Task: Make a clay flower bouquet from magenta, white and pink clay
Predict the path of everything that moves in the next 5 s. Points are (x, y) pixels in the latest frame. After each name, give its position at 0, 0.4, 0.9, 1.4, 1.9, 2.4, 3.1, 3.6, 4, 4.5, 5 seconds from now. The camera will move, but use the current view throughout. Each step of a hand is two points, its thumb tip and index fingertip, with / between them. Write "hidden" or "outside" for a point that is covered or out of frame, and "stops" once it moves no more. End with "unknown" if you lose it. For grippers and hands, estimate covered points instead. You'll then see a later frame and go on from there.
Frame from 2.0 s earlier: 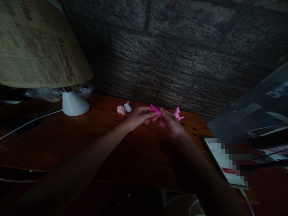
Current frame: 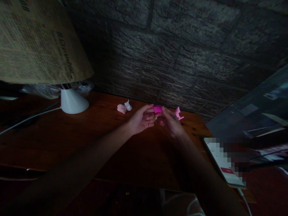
left hand: (154, 104)/(155, 114) (148, 100)/(151, 112) (147, 98)/(157, 112) (144, 97)/(158, 111) (148, 98)/(157, 116) (150, 98)/(160, 119) (148, 97)/(161, 116) (149, 98)/(163, 117) (153, 99)/(162, 115) (161, 114)/(160, 115) (157, 107)/(152, 114)
right hand: (162, 107)/(158, 111) (162, 107)/(156, 109) (159, 109)/(154, 108) (159, 113)/(158, 105) (161, 111)/(158, 107) (160, 111)/(157, 108) (160, 111)/(155, 110) (161, 109)/(155, 111) (164, 105)/(156, 109) (161, 108)/(156, 112) (160, 110)/(156, 110)

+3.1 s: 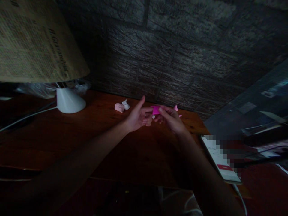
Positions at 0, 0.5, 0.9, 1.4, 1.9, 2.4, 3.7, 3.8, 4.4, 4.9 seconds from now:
left hand: (145, 95)/(158, 114) (146, 96)/(160, 115) (150, 98)/(159, 113) (158, 112)/(157, 113) (154, 106)/(149, 113) (152, 107)/(150, 111) (154, 110)/(148, 112) (153, 110)/(148, 112) (155, 108)/(150, 112) (153, 104)/(154, 109)
right hand: (157, 109)/(152, 108) (158, 107)/(152, 109) (161, 104)/(153, 107) (158, 106)/(153, 111) (157, 108)/(153, 109) (154, 112)/(153, 105) (153, 110)/(152, 108) (153, 110)/(151, 108) (155, 108)/(154, 108) (153, 111)/(154, 105)

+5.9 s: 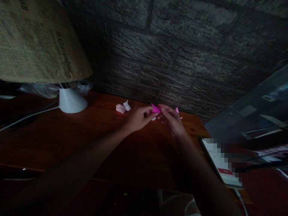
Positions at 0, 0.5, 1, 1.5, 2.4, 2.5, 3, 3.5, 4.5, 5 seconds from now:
magenta clay petal: (156, 109) (158, 107) (157, 108) (155, 111) (159, 113) (158, 113) (157, 116) (154, 110) (154, 108) (155, 108)
left hand: (158, 114)/(156, 117) (157, 113)/(154, 101) (155, 113)/(156, 100) (153, 114)/(157, 104) (155, 114)/(157, 112) (155, 111)/(157, 113) (154, 114)/(156, 112) (151, 109)/(151, 105) stops
right hand: (160, 110)/(158, 107) (162, 109)/(161, 105) (159, 111)/(157, 107) (158, 111)/(155, 107) (159, 114)/(154, 112) (158, 115)/(154, 112) (157, 115)/(152, 114) (159, 110)/(158, 110) (159, 108)/(160, 108) (157, 110)/(154, 109)

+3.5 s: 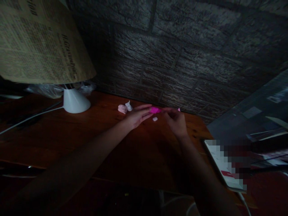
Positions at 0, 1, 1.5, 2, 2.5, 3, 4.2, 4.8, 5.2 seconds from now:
magenta clay petal: (155, 110) (155, 108) (156, 108) (157, 108) (157, 108) (158, 108) (162, 109) (161, 110) (159, 109)
left hand: (152, 110)/(152, 106) (153, 108)/(153, 105) (154, 109)/(154, 105) (154, 109)/(154, 105) (154, 109)/(154, 105) (157, 110)/(156, 106) (158, 113)/(160, 106) (157, 114)/(159, 107) (156, 111)/(156, 106)

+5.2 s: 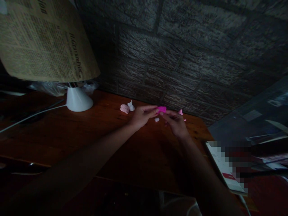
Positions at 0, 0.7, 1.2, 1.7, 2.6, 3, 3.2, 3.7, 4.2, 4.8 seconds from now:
magenta clay petal: (162, 110) (160, 110) (160, 111) (160, 112) (161, 113) (162, 115) (161, 115) (162, 115) (160, 115) (159, 115)
left hand: (159, 111)/(159, 106) (155, 111)/(157, 107) (156, 111)/(157, 108) (157, 112)/(159, 108) (158, 112)/(160, 110) (159, 113)/(160, 111) (158, 112)/(159, 110) (162, 120)/(164, 112) (162, 121)/(163, 113) (162, 121)/(165, 115)
right hand: (159, 113)/(158, 113) (167, 107)/(163, 111) (164, 110)/(162, 112) (164, 111)/(162, 113) (164, 111)/(161, 114) (163, 113)/(160, 114) (163, 112)/(160, 114) (162, 116)/(160, 117) (165, 111)/(161, 115) (163, 114)/(161, 115)

